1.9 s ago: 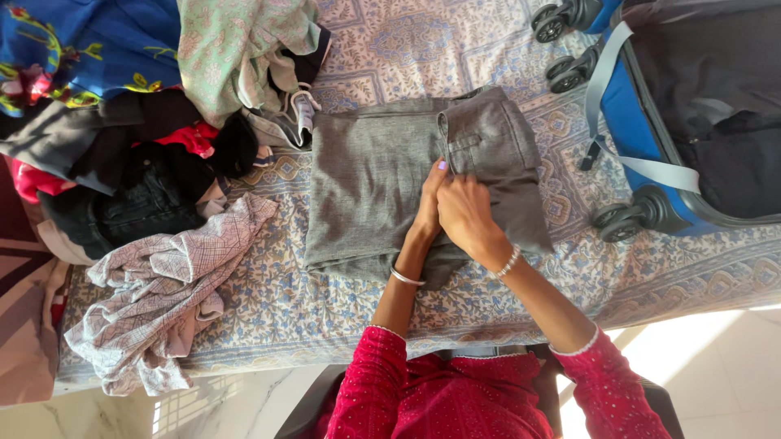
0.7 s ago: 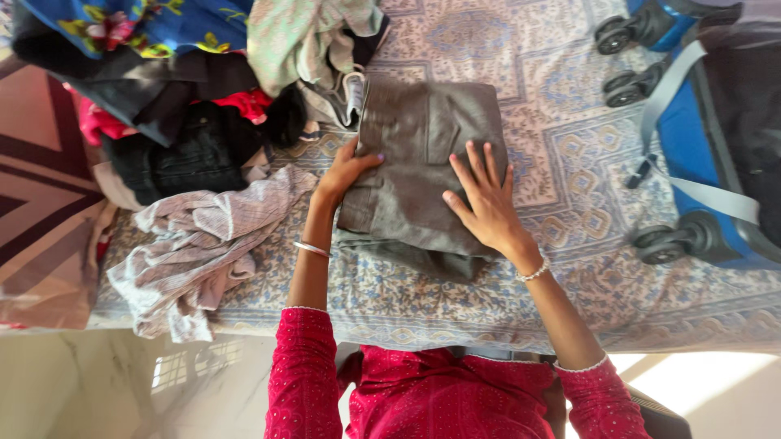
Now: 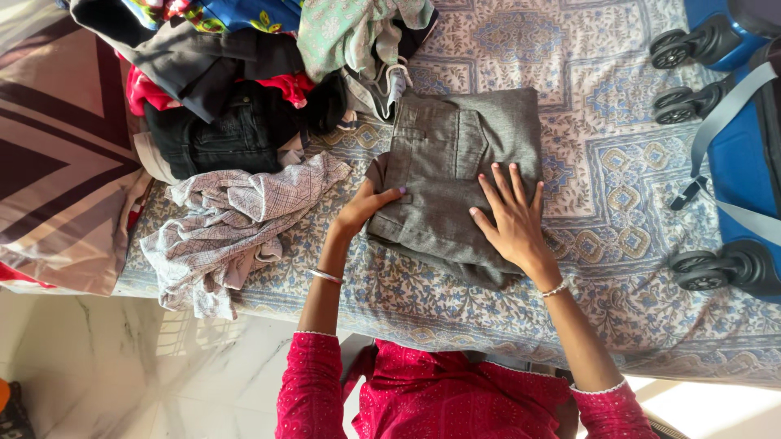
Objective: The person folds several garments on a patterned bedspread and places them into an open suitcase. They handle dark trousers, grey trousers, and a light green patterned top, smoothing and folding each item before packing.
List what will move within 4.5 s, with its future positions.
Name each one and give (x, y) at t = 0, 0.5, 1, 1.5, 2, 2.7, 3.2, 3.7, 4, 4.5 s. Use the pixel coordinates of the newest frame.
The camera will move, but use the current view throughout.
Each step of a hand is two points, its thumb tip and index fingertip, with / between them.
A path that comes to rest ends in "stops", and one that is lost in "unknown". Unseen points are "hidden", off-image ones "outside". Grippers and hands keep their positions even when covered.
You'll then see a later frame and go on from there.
grey trousers: (456, 183) (448, 182) (451, 183) (455, 178) (539, 192) (551, 198) (548, 203) (555, 211) (676, 201) outside
left hand: (404, 189)/(394, 164) (396, 201)/(389, 173) (391, 216)/(377, 180) (407, 187)/(371, 166) (482, 223)/(489, 223) (527, 251)/(544, 259) (468, 149)/(434, 130) (486, 176)/(465, 171) (558, 152)/(543, 148) outside
right hand: (473, 211)/(482, 176) (466, 209)/(477, 172) (465, 218)/(478, 181) (507, 219)/(532, 195) (652, 175)/(634, 170) (585, 242)/(572, 236) (562, 251)/(574, 241) (569, 261)/(590, 235) (750, 247)/(757, 204) outside

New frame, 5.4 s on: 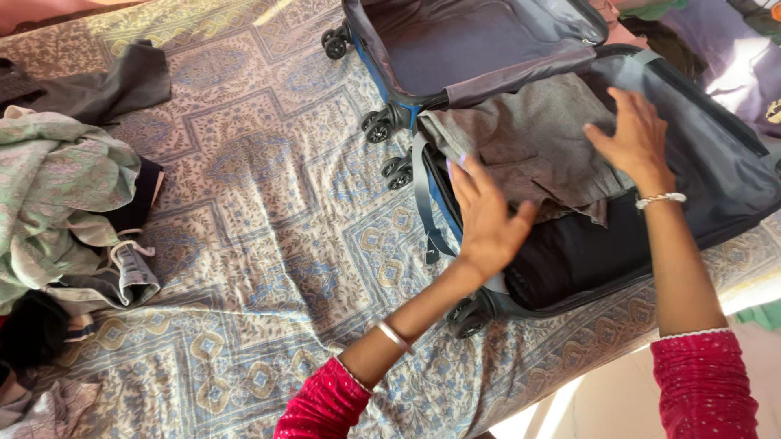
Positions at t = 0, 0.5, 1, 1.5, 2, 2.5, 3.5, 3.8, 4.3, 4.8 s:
light green patterned top: (59, 195) (59, 195) (59, 195) (59, 195) (59, 195) (59, 195) (313, 278) (311, 279) (288, 292) (305, 292)
left hand: (529, 200)/(468, 157) (511, 162)/(459, 133) (530, 170)/(471, 140) (481, 221)/(472, 180) (205, 297)/(175, 278) (170, 308)/(138, 294) (284, 298)/(261, 279) (291, 295)/(275, 288) (259, 316)/(274, 313) (316, 338)/(305, 322)
right hand: (583, 132)/(606, 94) (535, 140)/(568, 106) (545, 167)/(573, 138) (481, 196)/(496, 156) (278, 285)/(269, 255) (133, 234)/(119, 233) (395, 279)/(392, 277) (393, 280)/(389, 273) (329, 333)/(322, 323) (404, 297)/(402, 285)

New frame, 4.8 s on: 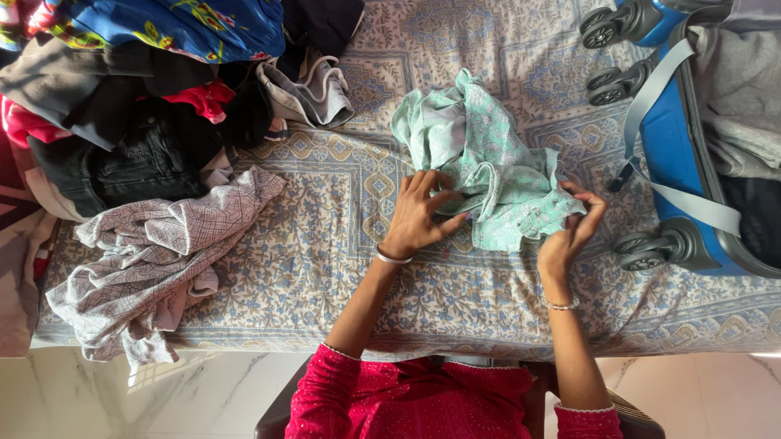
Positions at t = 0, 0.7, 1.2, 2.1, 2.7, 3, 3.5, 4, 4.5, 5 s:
light green patterned top: (482, 165) (499, 170) (486, 170) (492, 178) (484, 174) (490, 179) (447, 162) (443, 190) (453, 191) (442, 174)
left hand: (467, 216)/(457, 199) (425, 161)/(434, 162) (427, 186)/(433, 164) (401, 181)/(407, 135) (412, 182)/(412, 150) (413, 165)/(416, 157) (367, 114)/(386, 121) (394, 108)/(391, 105) (433, 105)/(425, 103) (388, 84)/(406, 88)
right hand: (571, 208)/(573, 196) (629, 193)/(610, 187) (544, 241)/(575, 220) (607, 243)/(603, 215) (583, 220)/(590, 205) (595, 202)/(590, 190) (532, 151)/(507, 152) (603, 116)/(585, 137) (624, 124)/(600, 146) (546, 107)/(516, 121)

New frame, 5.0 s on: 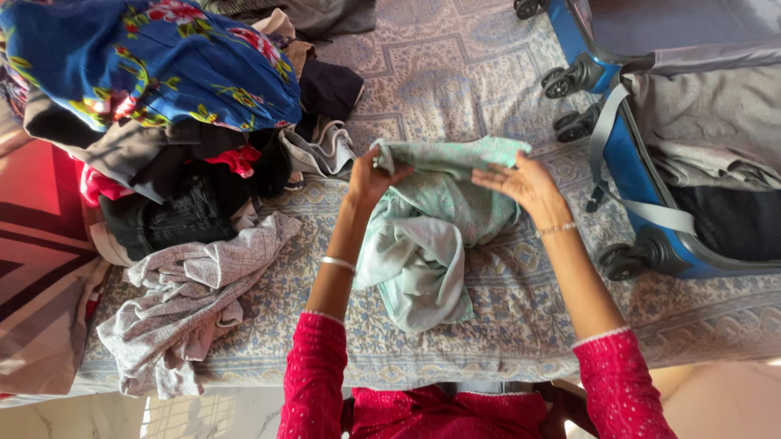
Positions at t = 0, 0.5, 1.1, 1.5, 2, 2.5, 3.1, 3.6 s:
light green patterned top: (433, 217) (433, 158) (434, 176) (433, 183) (426, 202) (436, 198) (440, 198) (439, 190)
left hand: (377, 145)/(393, 147) (418, 81)/(393, 41) (407, 204)/(405, 200) (382, 200)/(394, 204) (373, 190)/(381, 197) (412, 164)/(418, 167) (334, 174)/(338, 174) (337, 192)/(345, 196)
right hand: (519, 153)/(495, 166) (519, 73)/(557, 39) (443, 242)/(441, 227) (395, 275)/(392, 254) (483, 204)/(495, 219) (529, 166)/(512, 160) (575, 177)/(576, 166) (543, 207)/(544, 190)

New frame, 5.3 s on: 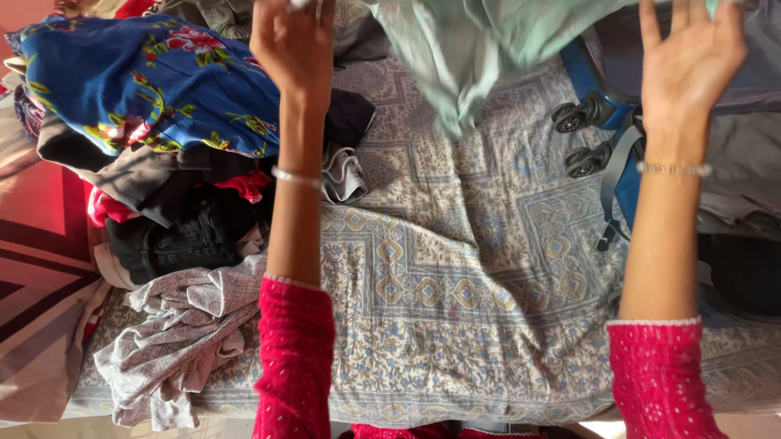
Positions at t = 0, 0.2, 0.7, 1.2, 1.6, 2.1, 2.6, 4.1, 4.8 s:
light green patterned top: (476, 43) (479, 69) (447, 177) (454, 193) (457, 199) (454, 200) (452, 204) (469, 231) (466, 212)
right hand: (723, 11)/outside (667, 119)/(668, 99) (605, 262)/(592, 260) (590, 281)/(588, 276) (529, 180)/(533, 166) (530, 165)/(534, 164) (546, 230)/(548, 228) (539, 172)/(544, 157) (519, 93)/(525, 74)

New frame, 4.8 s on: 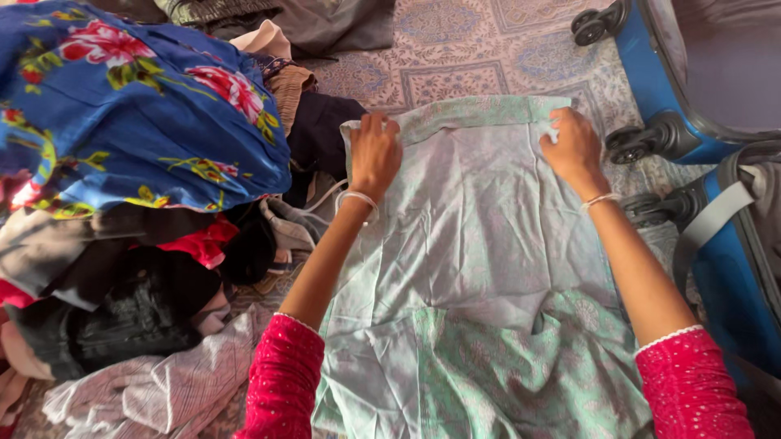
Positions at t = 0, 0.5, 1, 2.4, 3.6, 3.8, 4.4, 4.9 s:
light green patterned top: (476, 280) (469, 273) (468, 250) (475, 270) (480, 308) (483, 308) (478, 278) (467, 280)
left hand: (391, 141)/(390, 126) (376, 113)/(375, 115) (391, 125)/(378, 105) (373, 220)/(374, 206) (412, 345)/(409, 329) (392, 332)/(394, 311) (331, 211)/(336, 196) (339, 114)/(336, 114)
right hand: (547, 133)/(558, 111) (567, 124)/(567, 123) (545, 127)/(551, 103) (539, 152)/(573, 113) (633, 314)/(630, 308) (653, 299)/(653, 291) (601, 221)/(591, 209) (592, 119)/(591, 126)

